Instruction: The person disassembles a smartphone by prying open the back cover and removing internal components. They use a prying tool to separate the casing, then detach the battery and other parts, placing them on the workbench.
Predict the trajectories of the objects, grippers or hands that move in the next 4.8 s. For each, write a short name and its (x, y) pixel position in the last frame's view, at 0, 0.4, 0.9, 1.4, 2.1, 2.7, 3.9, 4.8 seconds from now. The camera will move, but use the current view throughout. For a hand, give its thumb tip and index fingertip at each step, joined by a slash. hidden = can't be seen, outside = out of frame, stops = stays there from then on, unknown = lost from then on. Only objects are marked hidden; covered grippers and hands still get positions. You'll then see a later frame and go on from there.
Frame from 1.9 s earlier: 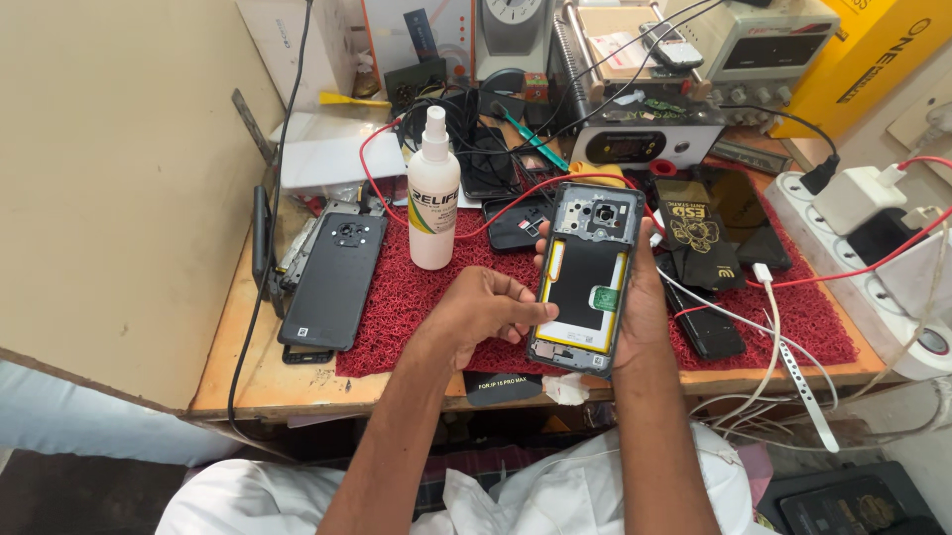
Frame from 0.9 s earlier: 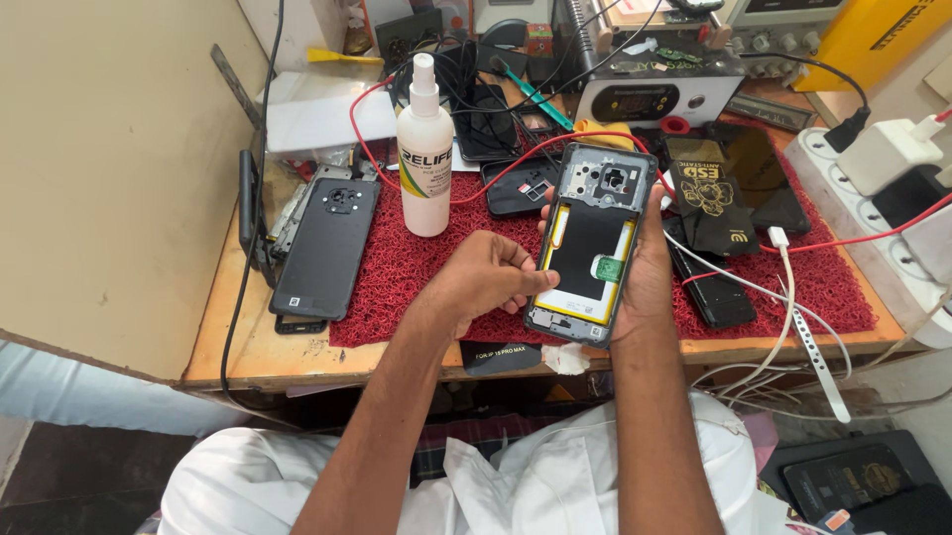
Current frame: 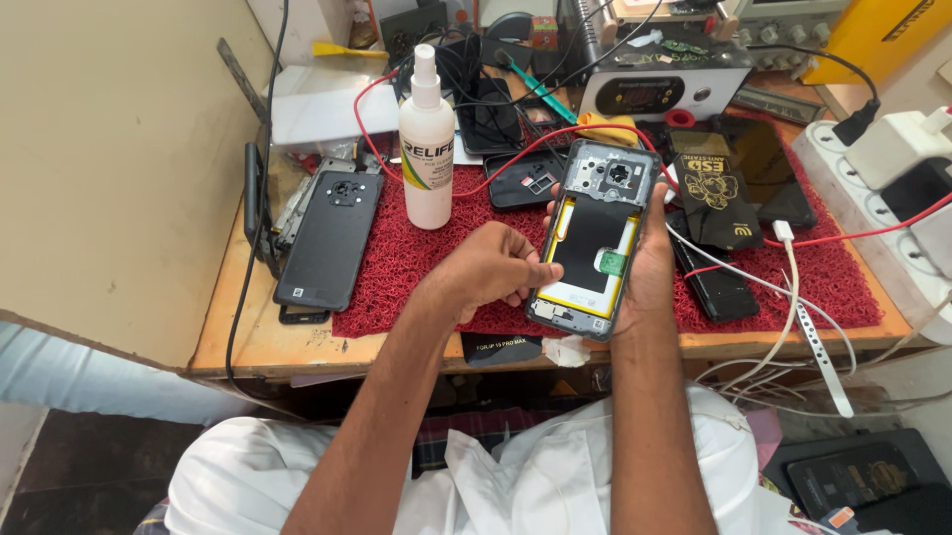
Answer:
opened smartphone with yellow-edged battery: (593, 245) (594, 243) (647, 206) (630, 229) (643, 228) (629, 232) (594, 252) (560, 278)
gray phone midframe with black sheet: (595, 238) (596, 236) (619, 210) (602, 221) (603, 230) (595, 250) (596, 245) (569, 250)
left hand: (561, 274)/(531, 278) (559, 265)/(535, 267) (618, 281)/(595, 126) (600, 286)/(596, 156) (571, 265)/(569, 163) (568, 226)/(576, 178) (556, 243)/(542, 186) (543, 210)/(520, 178)
right hand: (671, 183)/(583, 174) (678, 184)/(586, 173) (674, 215)/(636, 173) (632, 257)/(621, 206) (639, 241)/(626, 213) (618, 265)/(607, 223) (639, 224)/(585, 200) (570, 235)/(559, 210)

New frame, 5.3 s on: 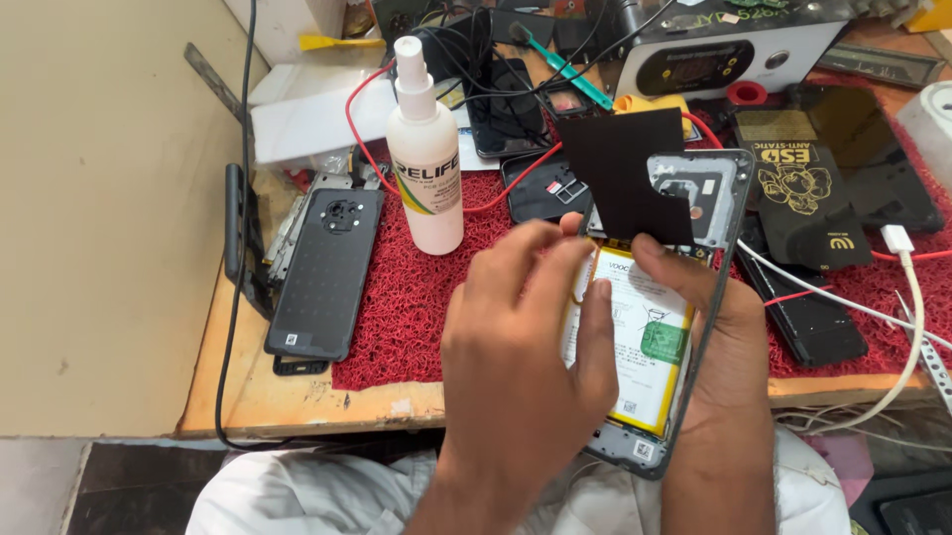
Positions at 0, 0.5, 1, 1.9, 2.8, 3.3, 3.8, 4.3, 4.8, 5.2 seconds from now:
opened smartphone with yellow-edged battery: (632, 330) (575, 426) outside outside outside outside outside outside outside outside
gray phone midframe with black sheet: (652, 290) (571, 377) outside outside outside outside outside outside outside outside
left hand: (597, 285)/(579, 241) (449, 239)/(551, 240) outside outside outside outside outside outside outside outside
right hand: (648, 246)/(609, 219) (551, 352)/(500, 340) outside outside outside outside outside outside outside outside

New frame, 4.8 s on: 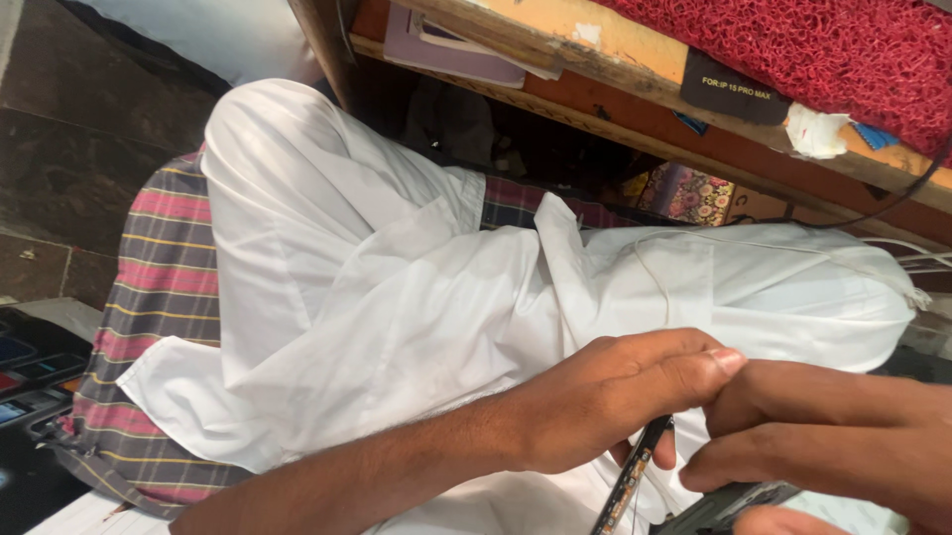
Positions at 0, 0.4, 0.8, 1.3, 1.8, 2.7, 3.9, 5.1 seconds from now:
opened smartphone with yellow-edged battery: (628, 479) (648, 476) (658, 478) (648, 500) (663, 517) (662, 523) hidden (619, 423)
gray phone midframe with black sheet: (721, 510) (706, 491) (723, 479) (724, 475) hidden hidden hidden (633, 398)
left hand: (711, 356)/(731, 398) (724, 347)/(732, 436) (732, 348)/(744, 441) (739, 341)/(762, 448) (757, 377)/(777, 478) (744, 368)/(807, 460) (769, 371)/(798, 472) (655, 327)/(608, 402)
right hand: (718, 527)/(669, 471) (737, 524)/(690, 465) (740, 526)/(687, 484) (709, 502)/(706, 481) (707, 459)/(717, 450) (705, 495)/(714, 470) (725, 501)/(726, 461) (619, 517)/(602, 505)

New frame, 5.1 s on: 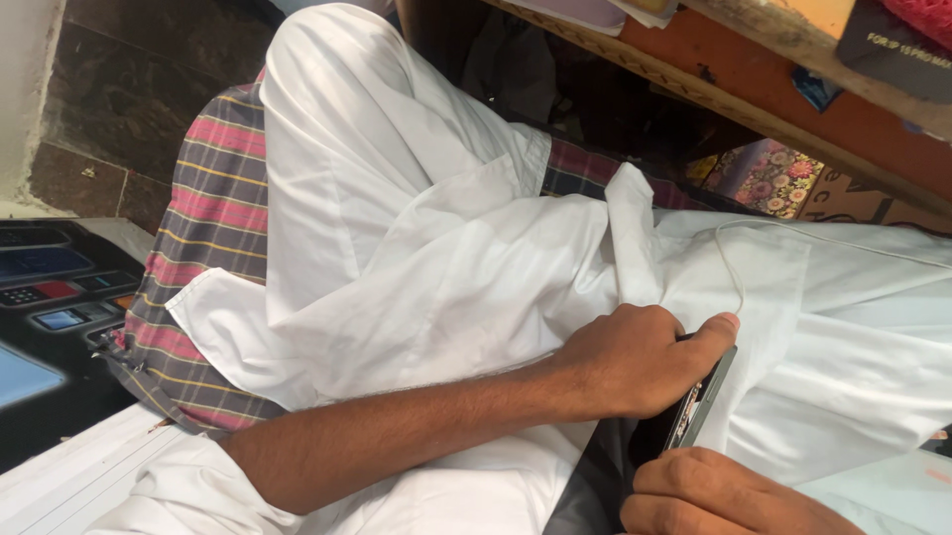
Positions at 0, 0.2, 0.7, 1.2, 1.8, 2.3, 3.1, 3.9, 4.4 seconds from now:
opened smartphone with yellow-edged battery: (672, 424) (669, 422) (654, 432) (579, 390) (697, 291) outside outside outside outside
gray phone midframe with black sheet: (705, 404) (701, 404) (710, 408) (716, 411) outside hidden outside outside outside
left hand: (732, 327)/(662, 399) (721, 335)/(651, 401) (717, 329)/(663, 396) (640, 251)/(688, 322) (770, 64)/(942, 141) unknown
right hand: (656, 518)/(638, 502) (653, 522)/(635, 509) (645, 527)/(625, 506) (661, 504)/(653, 479) (866, 457)/(873, 440) outside outside outside outside

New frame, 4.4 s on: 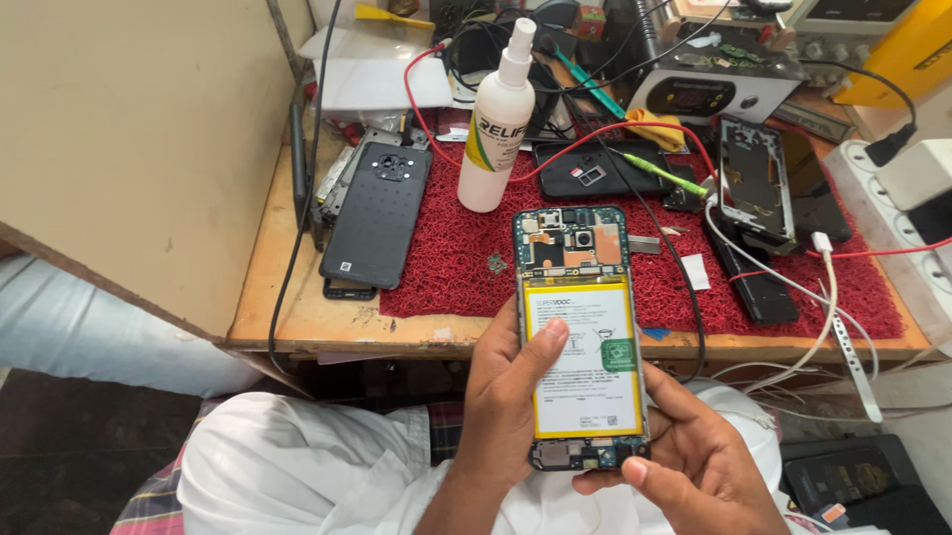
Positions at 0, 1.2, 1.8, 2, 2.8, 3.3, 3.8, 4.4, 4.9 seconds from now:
opened smartphone with yellow-edged battery: (580, 342) (601, 359) (595, 353) (584, 350) (577, 354) (579, 354) (574, 348) stops
left hand: (557, 326)/(574, 293) (580, 368)/(598, 325) (583, 367)/(600, 323) (566, 357)/(582, 315) (566, 361)/(581, 322) (566, 363)/(584, 329) (565, 353)/(581, 322) (563, 353)/(576, 324) (566, 360)/(580, 330)
right hand: (637, 463)/(616, 363) (648, 352)/(655, 369) (615, 367)/(636, 308) (582, 389)/(608, 313) (623, 378)/(639, 330) (609, 392)/(633, 331) (617, 368)/(629, 333) (601, 377)/(613, 366) (626, 375)/(628, 372)

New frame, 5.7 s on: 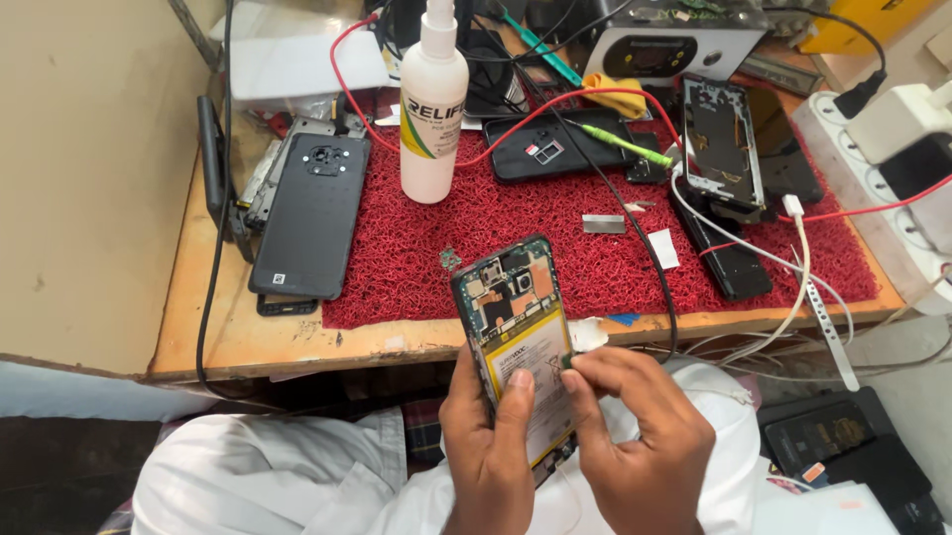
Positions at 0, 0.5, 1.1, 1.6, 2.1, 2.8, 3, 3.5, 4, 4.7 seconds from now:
opened smartphone with yellow-edged battery: (521, 354) (528, 356) (553, 370) (549, 367) (543, 380) (540, 469) (549, 479) outside outside outside
left hand: (518, 380)/(517, 330) (548, 369)/(519, 319) (558, 371)/(550, 320) (563, 388)/(543, 332) (562, 397)/(542, 329) (556, 481)/(542, 417) (557, 503)/(545, 433) outside/(546, 511) outside/(528, 507) outside/(488, 533)
right hand: (571, 374)/(584, 363) (588, 365)/(595, 363) (633, 371)/(628, 356) (604, 394)/(619, 365) (598, 399)/(606, 384) (575, 502)/(596, 504) (574, 518)/(594, 525) outside outside outside

